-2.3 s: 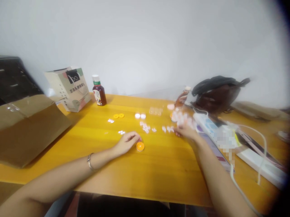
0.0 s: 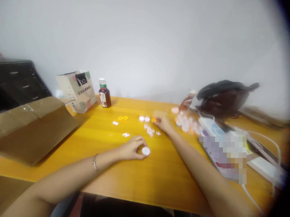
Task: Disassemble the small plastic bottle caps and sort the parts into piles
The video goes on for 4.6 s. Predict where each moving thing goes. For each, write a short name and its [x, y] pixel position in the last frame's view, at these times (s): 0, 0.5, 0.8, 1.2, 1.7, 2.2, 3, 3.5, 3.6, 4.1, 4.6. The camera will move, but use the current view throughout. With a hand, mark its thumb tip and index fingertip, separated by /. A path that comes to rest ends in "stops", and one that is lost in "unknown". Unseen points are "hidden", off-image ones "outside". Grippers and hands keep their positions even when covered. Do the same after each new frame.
left hand: [145, 157]/[148, 148] [145, 157]/[148, 148] [146, 157]/[146, 148] [146, 158]/[146, 148] [146, 151]/[148, 151] [146, 151]/[146, 150] [130, 136]/[130, 138] [132, 135]/[133, 136] [135, 139]/[137, 139] [146, 152]/[150, 152] [148, 152]/[148, 153]
right hand: [153, 122]/[155, 122] [153, 131]/[153, 131] [149, 158]/[146, 146] [147, 157]/[146, 149] [148, 155]/[145, 150] [148, 156]/[145, 151] [149, 155]/[145, 149] [149, 155]/[145, 149] [148, 155]/[145, 149] [148, 154]/[144, 148] [147, 154]/[146, 150]

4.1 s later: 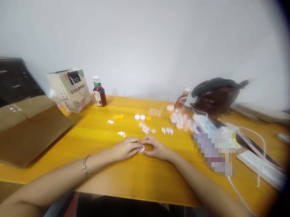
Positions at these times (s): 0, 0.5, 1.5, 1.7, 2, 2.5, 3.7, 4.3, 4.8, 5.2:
right hand: [143, 152]/[139, 146] [142, 152]/[141, 147] [143, 153]/[139, 147] [143, 153]/[140, 146] [143, 152]/[140, 147] [143, 152]/[140, 146] [143, 150]/[142, 147] [140, 153]/[141, 148] stops

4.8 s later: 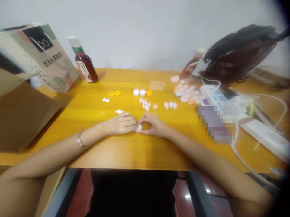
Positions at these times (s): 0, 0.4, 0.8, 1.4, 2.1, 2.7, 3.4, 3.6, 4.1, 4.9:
white plastic disc with hole: [138, 128] [139, 128] [138, 127] [139, 127] [139, 127] [116, 93] [107, 93] stops
left hand: [134, 128]/[136, 128] [137, 128]/[139, 127] [102, 114]/[104, 113] [101, 116]/[103, 117] [139, 133]/[141, 122] [117, 98]/[116, 94] [109, 94]/[107, 93] [111, 93]/[109, 93] [122, 100]/[123, 94] [141, 131]/[143, 131]
right hand: [139, 132]/[139, 125] [140, 132]/[139, 126] [141, 131]/[139, 125] [141, 131]/[141, 124] [142, 133]/[142, 123] [143, 133]/[143, 123] [143, 133]/[143, 124] [143, 132]/[143, 123] [159, 106]/[158, 105] [183, 96]/[187, 92]

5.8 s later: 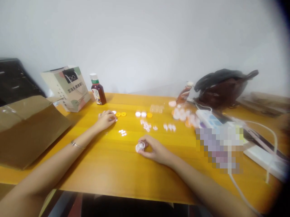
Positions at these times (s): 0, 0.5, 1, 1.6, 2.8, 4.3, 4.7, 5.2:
left hand: [116, 120]/[116, 120] [130, 148]/[134, 136] [145, 157]/[139, 150] [142, 157]/[138, 153] [140, 156]/[143, 150] [143, 161]/[137, 151] [142, 158]/[145, 148] [143, 160]/[139, 151]
right hand: [141, 151]/[139, 145] [139, 152]/[141, 145] [137, 154]/[145, 147] [138, 151]/[145, 153] [138, 152]/[137, 142] [137, 158]/[142, 140] [140, 154]/[138, 145] [135, 155]/[141, 145]

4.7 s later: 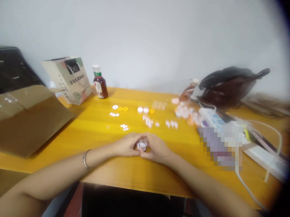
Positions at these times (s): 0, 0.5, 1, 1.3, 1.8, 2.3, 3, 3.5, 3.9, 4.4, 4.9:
clear plastic cap cover: [143, 145] [142, 144] [142, 145] [142, 144] [142, 145] [153, 134] [148, 131] [149, 100] [151, 103] stops
left hand: [143, 152]/[147, 143] [144, 154]/[141, 146] [144, 155]/[142, 145] [143, 154]/[142, 145] [143, 155]/[139, 146] [143, 154]/[143, 145] [150, 136]/[150, 128] [150, 102]/[149, 99] [150, 105]/[150, 100] [151, 103]/[150, 98] [141, 146]/[145, 142]
right hand: [142, 149]/[140, 140] [137, 150]/[143, 140] [143, 151]/[142, 136] [138, 148]/[143, 139] [139, 151]/[144, 138] [149, 138]/[150, 131] [145, 137]/[147, 131] [146, 149]/[145, 137] [143, 153]/[142, 145] [142, 152]/[142, 145] [140, 150]/[141, 145]

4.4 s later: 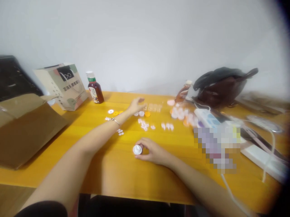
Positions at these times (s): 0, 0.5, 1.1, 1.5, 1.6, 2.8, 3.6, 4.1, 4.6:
white ridged cap insert: [137, 149] [136, 146] [134, 137] [132, 132] [132, 132] [137, 141] [137, 143] [138, 141] [137, 141]
left hand: [146, 106]/[145, 101] [135, 151]/[139, 147] [135, 139]/[137, 139] [133, 134]/[132, 132] [133, 134]/[132, 133] [137, 145]/[138, 137] [135, 146]/[140, 141] [135, 145]/[137, 138] [134, 145]/[137, 138]
right hand: [137, 157]/[137, 149] [135, 155]/[136, 150] [134, 155]/[135, 150] [136, 158]/[132, 146] [136, 157]/[133, 143] [137, 142]/[135, 143] [138, 141]/[136, 142] [141, 138]/[139, 137] [143, 135]/[140, 138]

